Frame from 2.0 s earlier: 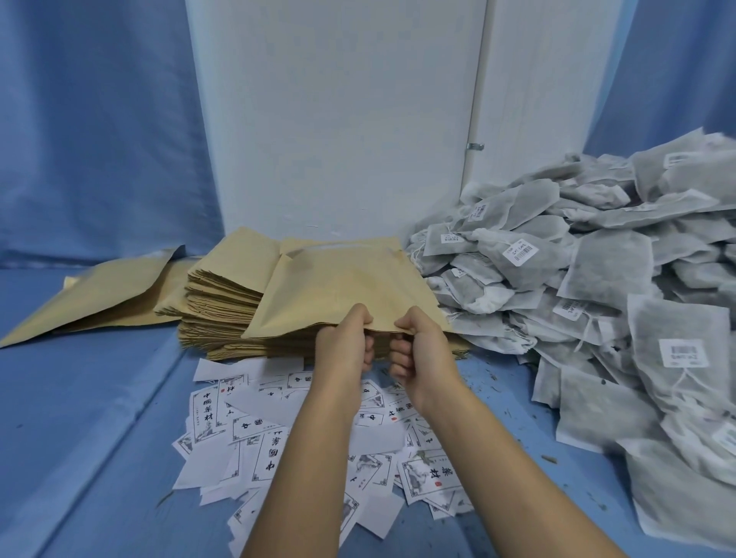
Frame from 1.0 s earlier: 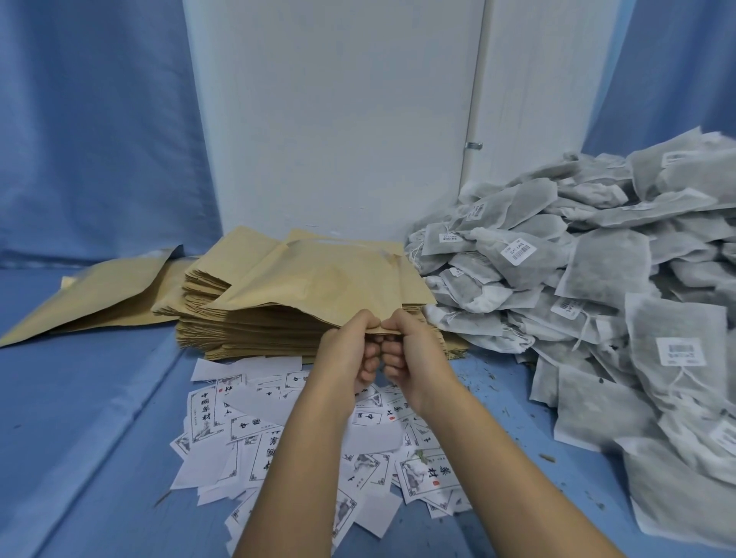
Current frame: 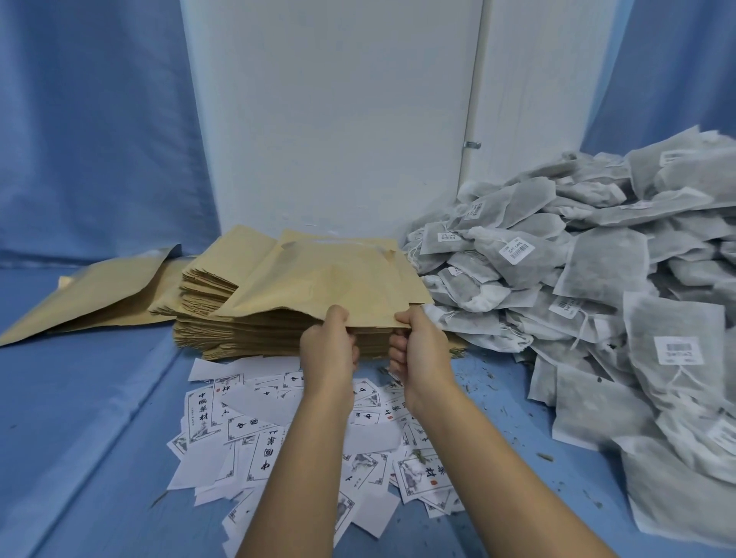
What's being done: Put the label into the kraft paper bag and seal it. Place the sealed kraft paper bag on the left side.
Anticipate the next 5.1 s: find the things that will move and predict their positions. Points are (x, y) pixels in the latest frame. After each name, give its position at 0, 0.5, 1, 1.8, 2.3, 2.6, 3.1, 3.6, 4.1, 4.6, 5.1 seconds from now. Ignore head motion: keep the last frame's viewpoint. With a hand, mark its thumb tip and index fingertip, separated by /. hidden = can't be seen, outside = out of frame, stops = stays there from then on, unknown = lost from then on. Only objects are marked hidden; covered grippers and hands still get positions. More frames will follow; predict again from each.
filled kraft paper bag: (324, 282) (341, 285) (369, 286) (387, 284) (404, 285) (377, 285) (338, 286) (323, 281) (156, 219) (122, 264) (132, 261)
left hand: (347, 314)/(347, 327) (347, 314)/(346, 326) (360, 318)/(352, 331) (328, 315)/(327, 324) (357, 316)/(357, 327) (314, 315)/(309, 324) (245, 300)/(264, 309) (309, 318)/(298, 303) (120, 249)/(116, 234) (107, 292)/(114, 294) (113, 293)/(115, 283)
right hand: (395, 318)/(400, 326) (396, 315)/(389, 329) (396, 317)/(405, 332) (415, 318)/(426, 330) (366, 322)/(363, 337) (385, 318)/(387, 322) (414, 306)/(404, 316) (384, 329)/(383, 329) (194, 265)/(204, 249) (111, 287)/(114, 275) (82, 278)/(95, 263)

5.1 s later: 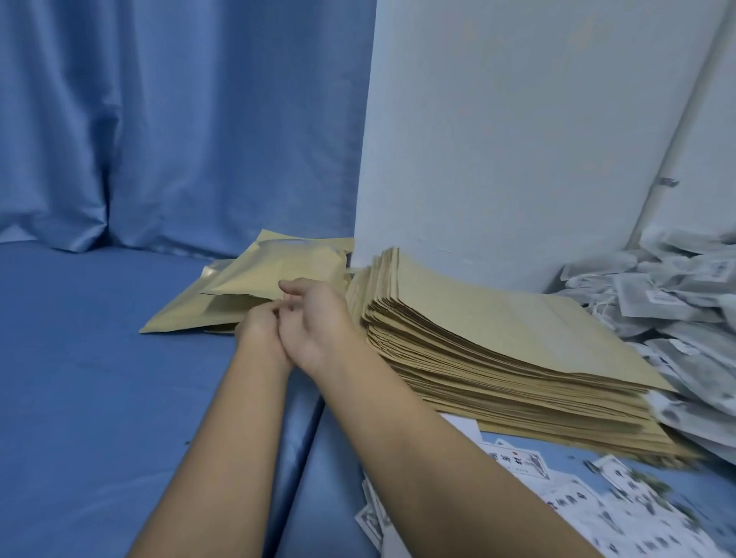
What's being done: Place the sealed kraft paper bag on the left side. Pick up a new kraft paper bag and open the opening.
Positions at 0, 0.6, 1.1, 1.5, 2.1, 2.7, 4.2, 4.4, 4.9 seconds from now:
kraft paper bag: (517, 324) (539, 336) (538, 353) (582, 327) (607, 362) (615, 362) (612, 374) (612, 375) (664, 375)
left hand: (284, 306)/(290, 297) (429, 383)/(440, 367) (451, 338)/(453, 314) (560, 382)/(576, 326) (588, 416)/(584, 405) (605, 394)/(591, 394) (491, 397)/(511, 342) (494, 393)/(505, 335) (504, 385)/(494, 322)
right hand: (273, 291)/(289, 276) (529, 389)/(505, 351) (619, 413)/(567, 380) (588, 432)/(575, 399) (613, 446)/(640, 423) (591, 418)/(600, 411) (646, 418)/(624, 423) (650, 421)/(632, 417) (618, 405)/(633, 395)

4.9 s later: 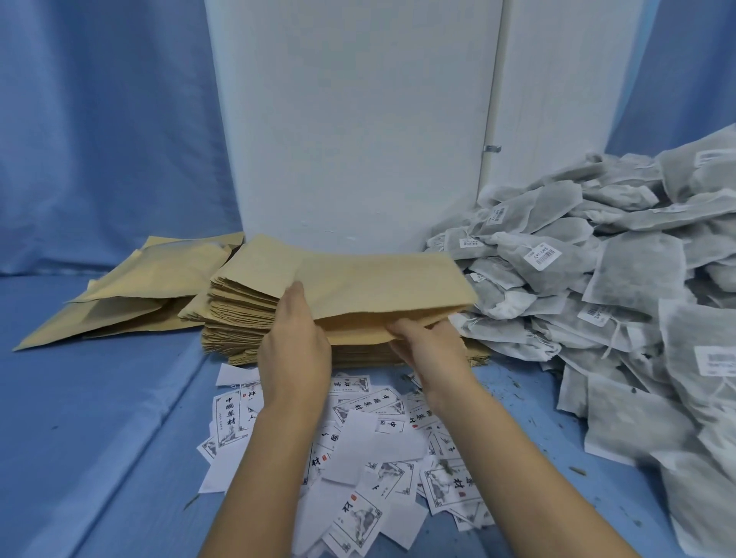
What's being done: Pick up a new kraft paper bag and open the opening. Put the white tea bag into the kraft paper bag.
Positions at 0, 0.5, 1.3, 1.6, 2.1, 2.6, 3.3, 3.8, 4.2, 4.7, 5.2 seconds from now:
kraft paper bag: (379, 292) (353, 229) (355, 293) (365, 296) (374, 289) (389, 289) (391, 292) (389, 287) (383, 282) (378, 280) (373, 280)
pair of white tea bags: (515, 342) (515, 342) (515, 342) (515, 342) (515, 342) (512, 335) (508, 326) (423, 399) (389, 399) (384, 396) (362, 404)
left hand: (303, 324)/(295, 280) (350, 300)/(369, 303) (333, 320)/(290, 283) (317, 288)/(298, 256) (352, 293)/(352, 266) (342, 286)/(338, 268) (336, 286)/(336, 270) (322, 281)/(327, 265) (312, 276)/(319, 262) (301, 275)/(307, 263) (296, 276)/(302, 263)
right hand: (387, 323)/(395, 314) (391, 318)/(361, 262) (418, 300)/(415, 272) (431, 296)/(434, 267) (432, 266)/(431, 267) (489, 349)/(509, 337) (510, 322)/(490, 316) (415, 332)/(418, 364) (404, 349)/(399, 360) (388, 352)/(406, 362) (361, 363)/(393, 358)

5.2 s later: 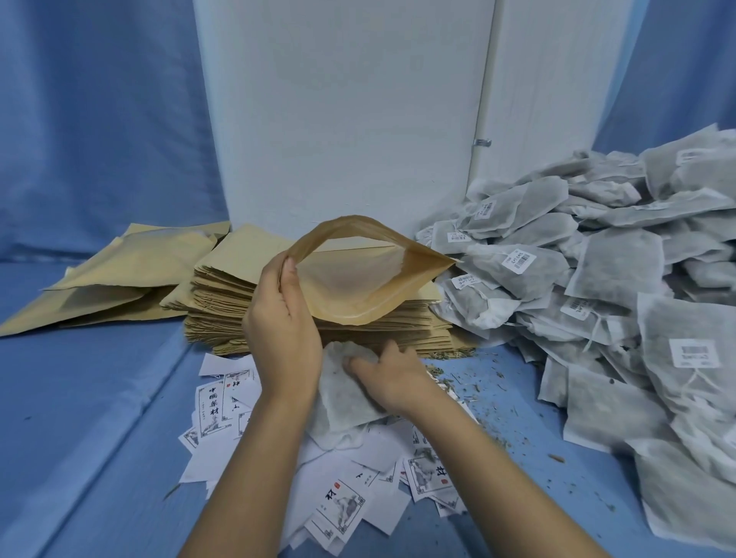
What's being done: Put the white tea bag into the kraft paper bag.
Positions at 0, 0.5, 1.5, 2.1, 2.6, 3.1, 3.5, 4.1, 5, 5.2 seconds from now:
kraft paper bag: (360, 269) (337, 273) (344, 279) (377, 274) (378, 278) (376, 286) stops
pair of white tea bags: (347, 394) (331, 402) (382, 378) (392, 309) (382, 298) (372, 277) (365, 270) (371, 275) stops
pair of white tea bags with barcode: (519, 268) (519, 268) (519, 268) (519, 268) (519, 268) (519, 268) (476, 335) (494, 338) (466, 350) (463, 352)
left hand: (282, 264)/(288, 251) (265, 265)/(268, 251) (286, 277)/(294, 265) (356, 297)/(361, 284) (345, 286)/(348, 279) (327, 280)/(329, 274) (293, 268)/(292, 260) (300, 273)/(301, 262) (299, 277)/(302, 267) (303, 278)/(304, 268)
right hand: (347, 353)/(379, 349) (319, 389)/(354, 379) (374, 348)/(356, 332) (403, 307)/(392, 297) (411, 271)/(410, 303) (389, 301)/(383, 325) (435, 332)/(434, 336) (461, 330)/(470, 308) (462, 330)/(480, 335) (458, 329)/(500, 342)

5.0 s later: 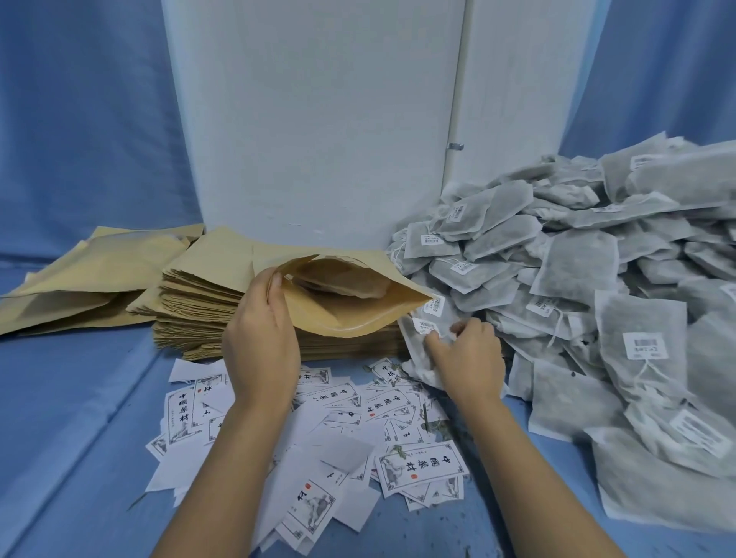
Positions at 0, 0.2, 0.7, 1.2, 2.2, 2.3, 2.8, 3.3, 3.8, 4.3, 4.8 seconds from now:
kraft paper bag: (339, 288) (342, 287) (341, 289) (336, 290) (340, 279) (339, 279) (347, 276) (351, 271) (364, 263) stops
pair of white tea bags with barcode: (435, 349) (432, 350) (416, 369) (451, 369) (403, 300) (396, 301) (368, 306) (367, 289) (361, 272) (355, 255) (350, 256)
white tea bag: (468, 274) (468, 274) (468, 274) (468, 274) (468, 274) (468, 274) (468, 274) (468, 274) (468, 274) (467, 271) (439, 292)
left hand: (269, 279)/(273, 269) (273, 281)/(275, 271) (275, 283)/(278, 273) (266, 282)/(270, 276) (360, 300)/(349, 289) (355, 297)/(346, 288) (342, 292)/(338, 279) (344, 286)/(340, 285) (339, 262)/(339, 259) (315, 245)/(329, 250) (307, 247)/(322, 258)
right hand: (434, 329)/(451, 333) (430, 328)/(471, 340) (395, 347)/(423, 329) (429, 345)/(411, 341) (418, 278)/(415, 290) (411, 286)/(410, 303) (391, 285)/(392, 298) (366, 289)/(350, 287) (385, 265)/(372, 272) (449, 288)/(456, 267) (448, 296)/(446, 282)

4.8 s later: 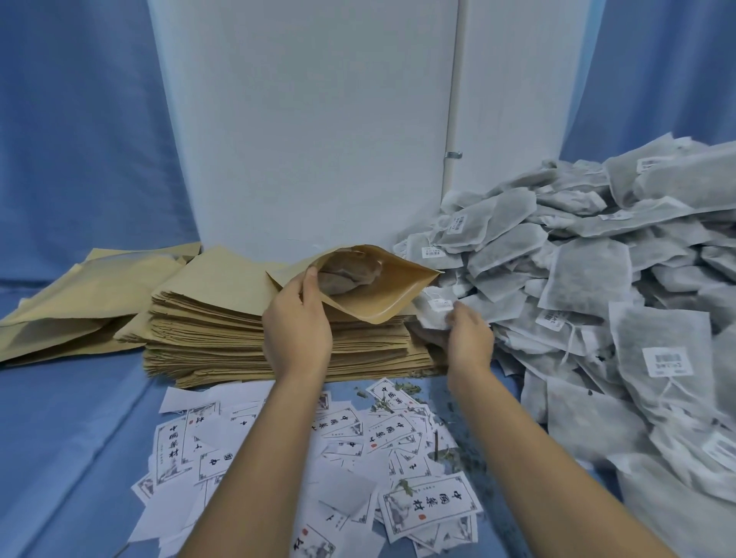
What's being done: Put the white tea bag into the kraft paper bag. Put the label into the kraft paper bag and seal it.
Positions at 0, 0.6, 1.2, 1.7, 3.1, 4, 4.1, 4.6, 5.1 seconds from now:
kraft paper bag: (359, 282) (350, 283) (349, 288) (346, 291) (340, 297) (355, 297) (354, 300) (360, 291) (362, 296)
white tea bag: (443, 307) (390, 290) hidden hidden (334, 286) (348, 295) (350, 298) (358, 290) hidden
white printed paper label: hidden hidden hidden hidden (337, 428) (369, 307) (369, 309) hidden hidden
left hand: (300, 267)/(318, 277) (341, 282)/(339, 277) (344, 300)/(341, 285) (336, 307)/(329, 294) (286, 303)/(290, 292) (291, 310)/(300, 313) (295, 312)/(305, 315) (326, 300)/(332, 302) (330, 316)/(335, 326)
right hand: (452, 312)/(449, 297) (431, 279)/(402, 277) (350, 293)/(337, 296) (344, 302)/(339, 320) (350, 418)/(334, 409) (379, 324)/(369, 321) (378, 326)/(371, 329) (345, 299)/(353, 364) (387, 311)/(372, 306)

